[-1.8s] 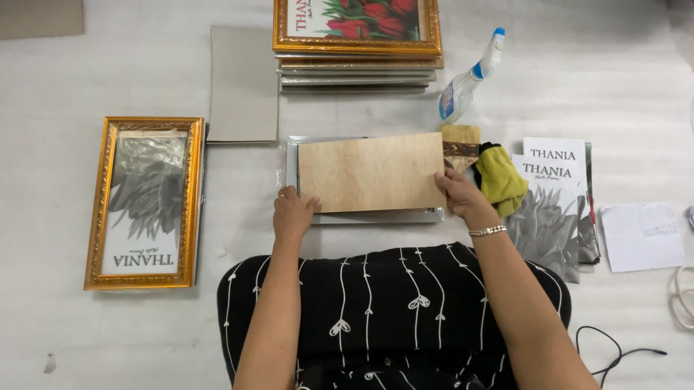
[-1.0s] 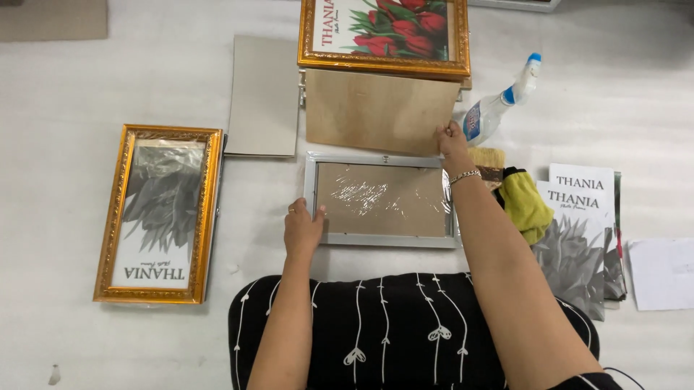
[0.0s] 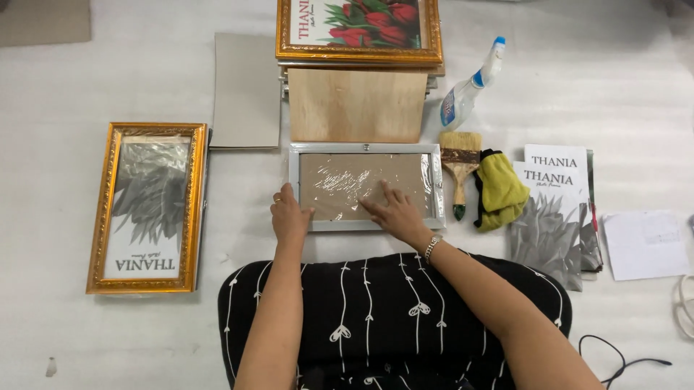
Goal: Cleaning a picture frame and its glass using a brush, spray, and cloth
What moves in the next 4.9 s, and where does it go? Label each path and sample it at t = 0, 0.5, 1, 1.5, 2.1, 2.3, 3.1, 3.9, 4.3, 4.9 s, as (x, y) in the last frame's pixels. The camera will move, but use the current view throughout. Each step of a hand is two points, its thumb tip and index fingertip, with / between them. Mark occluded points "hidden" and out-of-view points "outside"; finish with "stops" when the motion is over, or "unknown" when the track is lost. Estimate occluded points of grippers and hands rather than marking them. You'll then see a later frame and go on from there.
clear plastic film: (363, 186) (460, 170) (506, 151) (485, 155) stops
brown cardboard sheet: (361, 187) (361, 187) (361, 187) (360, 185) (361, 185) (361, 184) (393, 171) (382, 188) (417, 169) (254, 103)
left hand: (311, 211)/(287, 189) (315, 208)/(288, 188) (312, 208)/(287, 189) (308, 211)/(293, 196) (308, 211)/(291, 194) (309, 211)/(291, 194) (298, 192)/(284, 193) (307, 222)/(294, 195) (305, 222)/(294, 196) (277, 193)/(277, 189)
right hand: (371, 217)/(362, 198) (471, 170)/(473, 156) (485, 158)/(493, 150) (418, 191)/(419, 191) (419, 189)/(421, 186) (418, 190)/(418, 192) (450, 147)/(451, 148) (442, 190)/(446, 189) (486, 171)/(484, 164) (270, 158)/(268, 154)

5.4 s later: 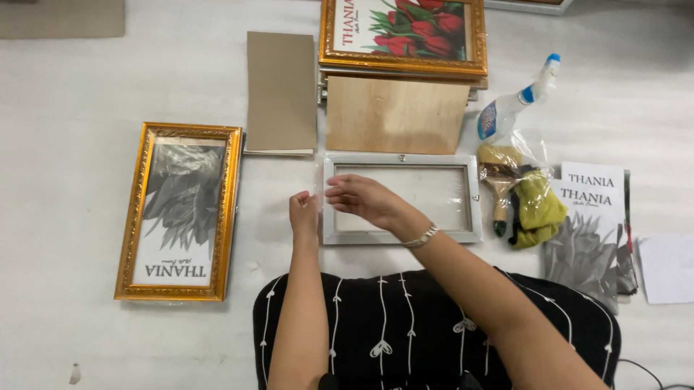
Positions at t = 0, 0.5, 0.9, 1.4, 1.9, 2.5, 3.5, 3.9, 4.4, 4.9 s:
clear plastic film: (513, 163) (513, 163) (520, 154) (493, 165) (528, 186) stops
wide wooden paintbrush: (499, 178) (499, 178) (499, 178) (509, 165) (594, 200) (491, 184) (501, 147) (460, 179) (439, 197) (422, 206)
left hand: (318, 196)/(308, 194) (326, 210)/(305, 202) (327, 214)/(306, 200) (328, 222)/(314, 191) (323, 221)/(311, 188) (326, 220)/(313, 188) (330, 209)/(314, 187) (330, 212)/(314, 189) (331, 214)/(315, 190) (316, 197)/(283, 189)
right hand: (339, 182)/(331, 181) (543, 190)/(541, 192) (503, 194)/(493, 178) (505, 189)/(508, 202) (643, 158)/(637, 160) (508, 159)/(508, 151) (487, 149)/(493, 139) (458, 174)/(463, 165) (429, 192)/(432, 183) (417, 197)/(419, 187)

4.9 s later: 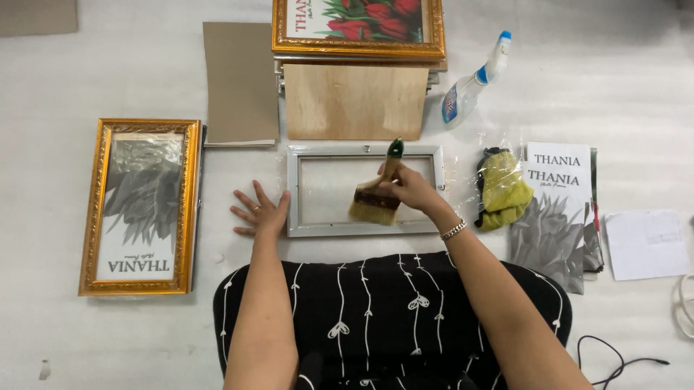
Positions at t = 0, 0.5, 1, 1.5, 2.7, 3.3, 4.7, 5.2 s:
wide wooden paintbrush: (378, 194) (362, 203) (350, 190) (332, 180) (334, 207) (324, 203) (323, 164) (424, 161)
right hand: (380, 186)/(383, 177) (362, 193)/(366, 183) (353, 185)/(353, 170) (329, 172)/(334, 158) (334, 193)/(340, 184) (325, 188)/(334, 181) (333, 173)/(331, 160) (437, 172)/(433, 159)

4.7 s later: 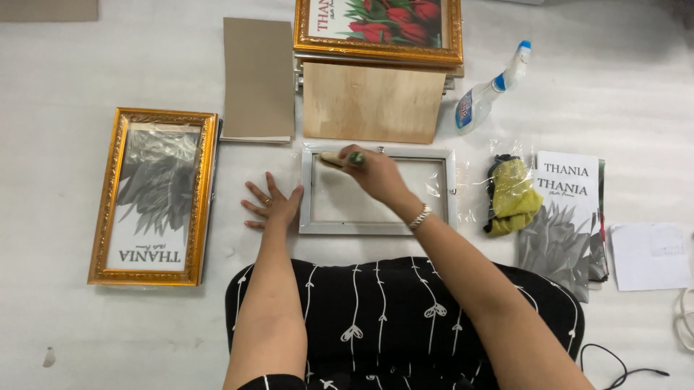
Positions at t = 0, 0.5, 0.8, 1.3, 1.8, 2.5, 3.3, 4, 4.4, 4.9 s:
wide wooden paintbrush: (336, 160) (435, 163) (449, 163) (458, 168) (464, 208) (323, 184) (357, 204) (413, 151) (420, 194) (437, 202)
right hand: (346, 170)/(345, 157) (448, 174)/(444, 161) (447, 158)/(458, 160) (459, 167)/(468, 167) (461, 208)/(469, 202) (325, 183)/(325, 168) (358, 196)/(354, 187) (416, 151)/(419, 143) (425, 192)/(422, 187) (439, 197)/(440, 193)

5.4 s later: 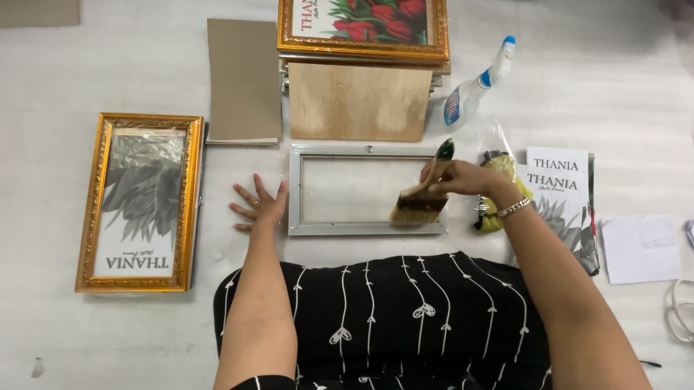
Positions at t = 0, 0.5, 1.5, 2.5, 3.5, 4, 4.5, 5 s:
wide wooden paintbrush: (423, 198) (382, 190) (325, 155) (325, 121) (435, 170) (417, 144) (398, 137) (353, 135)
left hand: (282, 180)/(253, 178) (282, 181)/(253, 178) (286, 180)/(255, 177) (303, 195)/(257, 177) (299, 199)/(284, 196) (250, 189)/(257, 189) (253, 183)/(263, 186) (258, 183)/(267, 185)
right hand: (427, 190)/(427, 189) (386, 188)/(386, 183) (321, 155)/(326, 142) (329, 132)/(330, 121) (441, 171)/(443, 165) (422, 147)/(429, 131) (400, 143)/(404, 129) (356, 143)/(357, 129)

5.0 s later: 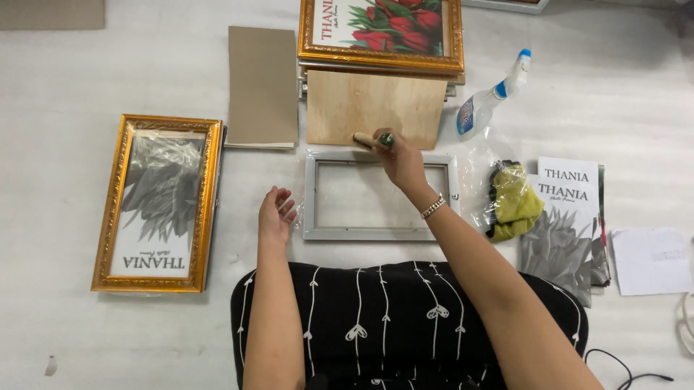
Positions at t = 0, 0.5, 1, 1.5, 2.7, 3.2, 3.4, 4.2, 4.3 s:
wide wooden paintbrush: (370, 142) (353, 143) (396, 171) (369, 181) (388, 202) (384, 197) (334, 196) (388, 207) (415, 196)
right hand: (373, 150)/(374, 136) (352, 143)/(364, 140) (402, 168)/(413, 158) (375, 182)/(386, 170) (397, 197)/(404, 183) (391, 196)/(398, 180) (341, 193)/(346, 181) (398, 201)/(401, 188) (425, 190)/(429, 176)

